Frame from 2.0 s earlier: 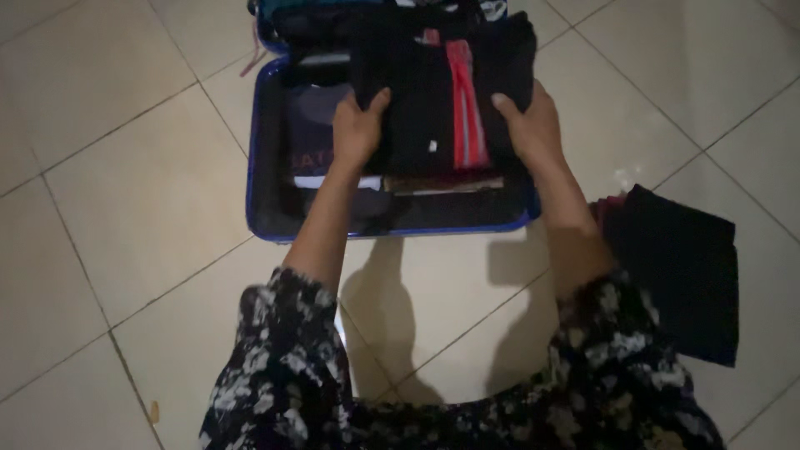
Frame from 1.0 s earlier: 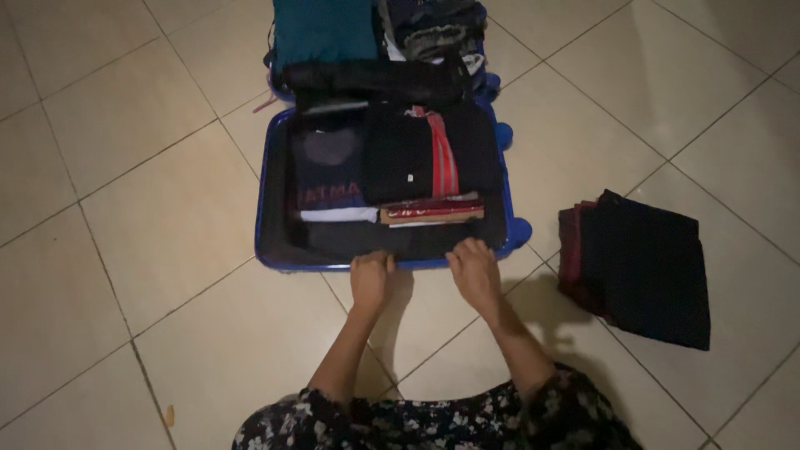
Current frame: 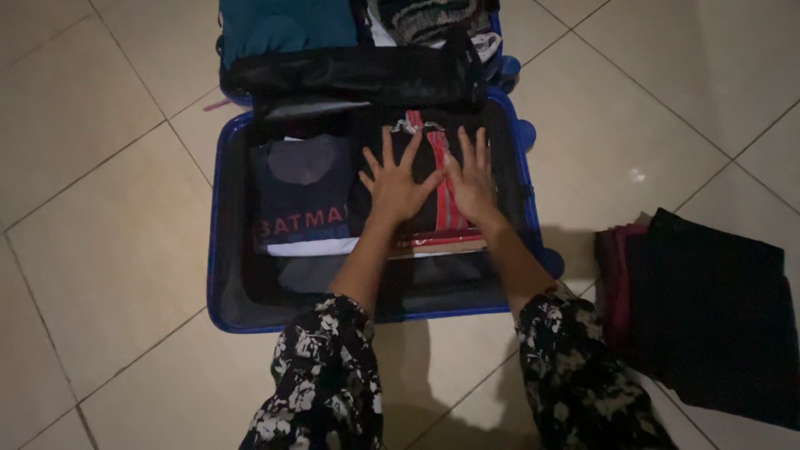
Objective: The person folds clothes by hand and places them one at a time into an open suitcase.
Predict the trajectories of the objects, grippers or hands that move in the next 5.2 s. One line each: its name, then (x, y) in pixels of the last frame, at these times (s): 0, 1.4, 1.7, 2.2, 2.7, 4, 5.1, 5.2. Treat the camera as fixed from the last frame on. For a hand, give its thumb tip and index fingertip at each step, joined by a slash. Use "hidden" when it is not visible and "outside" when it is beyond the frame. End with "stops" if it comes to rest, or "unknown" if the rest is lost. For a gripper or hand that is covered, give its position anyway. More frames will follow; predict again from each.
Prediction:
black trousers: (719, 312) (719, 312) (722, 315) (480, 420) (409, 446) (458, 428) outside outside
left hand: (447, 176)/(420, 130) (630, 401)/(620, 368) (608, 348)/(610, 341) (440, 411)/(472, 399) outside/(393, 433) outside/(361, 429) outside outside
right hand: (446, 157)/(462, 127) (655, 366)/(660, 323) (703, 339)/(704, 325) outside/(461, 449) outside outside outside outside

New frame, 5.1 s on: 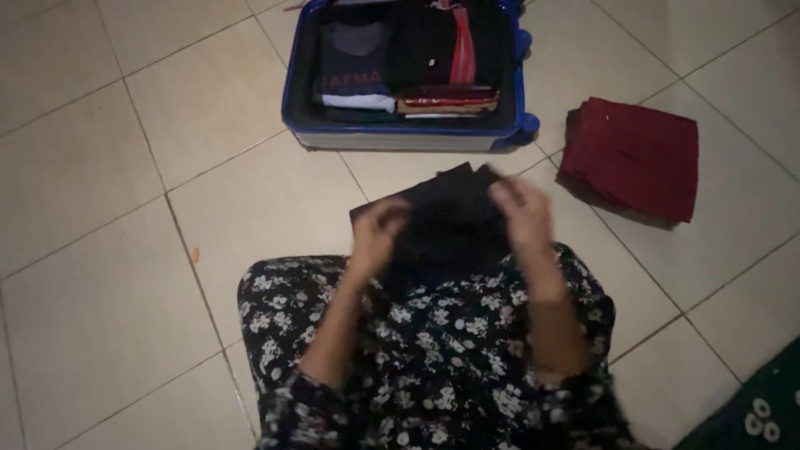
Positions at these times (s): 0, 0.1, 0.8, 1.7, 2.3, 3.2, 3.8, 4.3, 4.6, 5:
black trousers: (444, 228) (450, 222) (491, 216) (428, 118) (419, 110) (463, 111) (530, 69) (418, 197) stops
left hand: (405, 220)/(408, 204) (389, 195)/(392, 178) (350, 122)/(371, 42) unknown
right hand: (493, 190)/(500, 181) (515, 170)/(514, 163) (790, 125)/(777, 157) (451, 201)/(453, 189) (423, 194)/(426, 189) (617, 120)/(650, 61) (666, 53)/(682, 36) (399, 271)/(397, 248) (483, 218)/(489, 207) (544, 216)/(553, 216)

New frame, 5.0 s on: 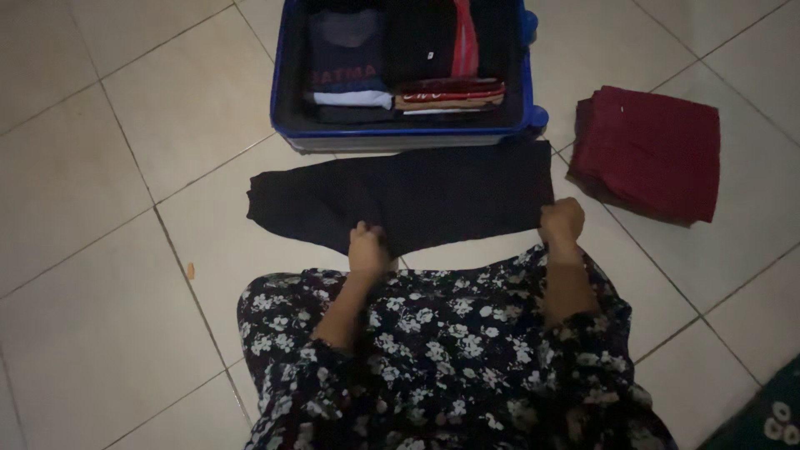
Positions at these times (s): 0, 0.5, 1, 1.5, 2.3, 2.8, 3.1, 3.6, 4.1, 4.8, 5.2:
black trousers: (406, 196) (407, 200) (400, 208) (403, 204) (408, 208) (429, 142) (419, 148) (419, 244) (417, 248) (426, 250) (408, 223)
left hand: (378, 247)/(381, 230) (393, 235)/(390, 223) (412, 181)/(413, 158) (431, 190)/(427, 185) (324, 141)/(335, 148) (350, 67)/(363, 75) (368, 205)/(374, 208) (374, 280)/(374, 277) (377, 288)/(374, 291) (423, 241)/(422, 212) (369, 226)/(347, 232)
right hand: (545, 208)/(555, 207) (542, 212)/(561, 203) (462, 241)/(471, 254) (433, 226)/(434, 250) (509, 173)/(530, 94) (512, 81)/(516, 21) (492, 221)/(493, 182) (467, 302)/(459, 280) (482, 298)/(486, 293) (485, 296)/(480, 296) (506, 205)/(504, 198)

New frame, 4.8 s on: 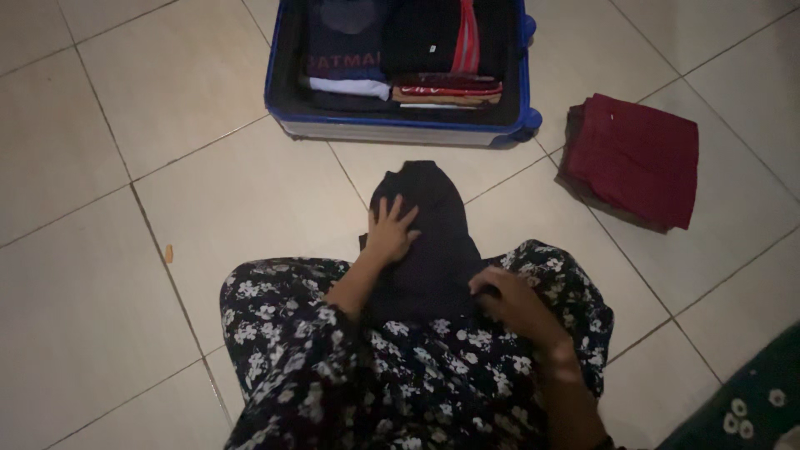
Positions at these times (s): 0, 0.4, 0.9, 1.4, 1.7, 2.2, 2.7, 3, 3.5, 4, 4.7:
black trousers: (422, 244) (402, 215) (399, 214) (402, 214) (396, 212) (405, 210) (398, 211) (402, 210) (429, 213) (417, 208) (407, 208)
left hand: (416, 234)/(416, 205) (361, 216)/(337, 222) (313, 212)/(284, 205) (308, 224)/(283, 217) (309, 225)/(284, 227) (320, 230)/(315, 238) (312, 216)/(315, 216) (315, 222)/(300, 223) (315, 217)/(286, 206) (371, 198)/(396, 207) (391, 207)/(383, 195)
right hand: (482, 293)/(476, 293) (505, 202)/(503, 195) (470, 228)/(484, 218) (477, 226)/(493, 212) (395, 250)/(404, 221) (406, 229)/(408, 228) (483, 199)/(478, 198) (496, 194)/(493, 188) (587, 220)/(581, 206) (443, 211)/(435, 199) (457, 231)/(474, 199)

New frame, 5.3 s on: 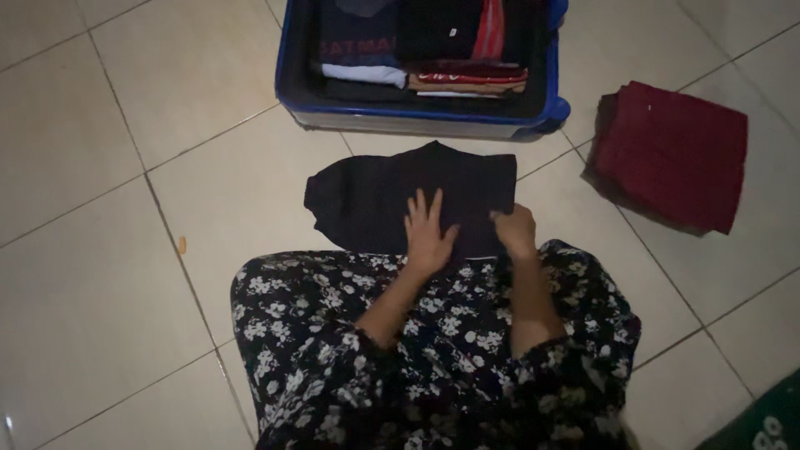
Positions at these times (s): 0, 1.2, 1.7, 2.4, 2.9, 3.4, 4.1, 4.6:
black trousers: (415, 202) (386, 207) (422, 178) (430, 210) (425, 216) (349, 22) outside outside
left hand: (448, 225)/(434, 190) (394, 209)/(373, 197) (355, 184)/(391, 186) (395, 222)/(390, 199) (391, 223)/(380, 217) (290, 30)/(281, 23) (318, 37)/outside (314, 42)/(303, 2)
right hand: (492, 212)/(502, 210) (404, 218)/(415, 208) (420, 229)/(408, 220) (456, 239)/(471, 234) (447, 241)/(460, 226) (387, 52)/(410, 24) outside (387, 40)/(379, 14)

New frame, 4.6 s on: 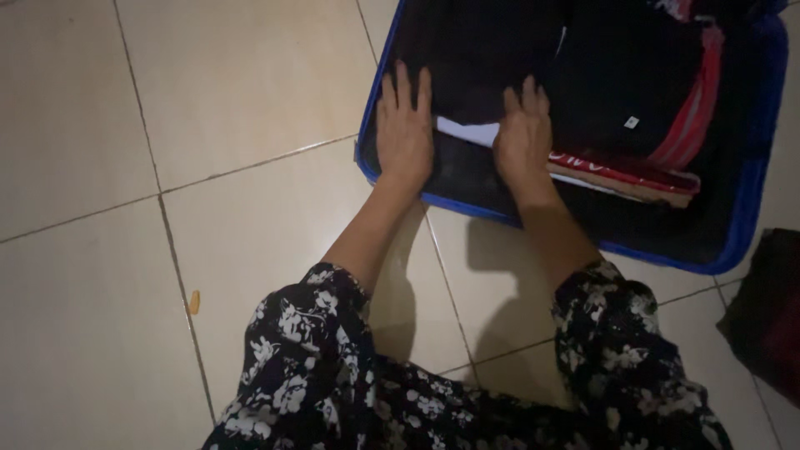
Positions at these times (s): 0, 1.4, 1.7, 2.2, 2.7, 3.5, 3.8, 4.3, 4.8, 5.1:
maroon trousers: (785, 344) (785, 344) (785, 344) (785, 344) (785, 344) (629, 271) (517, 280) (478, 257) (471, 274) (501, 245)
left hand: (421, 122)/(422, 71) (471, 76)/(462, 23) (471, 78)/(460, 27) (609, 184)/(627, 129) (724, 349)/(733, 299) (559, 322)/(577, 290) (425, 306)/(430, 291) (387, 283)/(392, 271) (369, 309)/(383, 292) (337, 305)/(344, 284)
right hand: (514, 128)/(513, 93) (568, 73)/(570, 45) (568, 69)/(575, 37) (605, 188)/(624, 149) (751, 338)/outside (597, 423)/(592, 377) (513, 425)/(508, 379) (639, 325)/(675, 328) (631, 310)/(636, 290) (722, 330)/(702, 340)

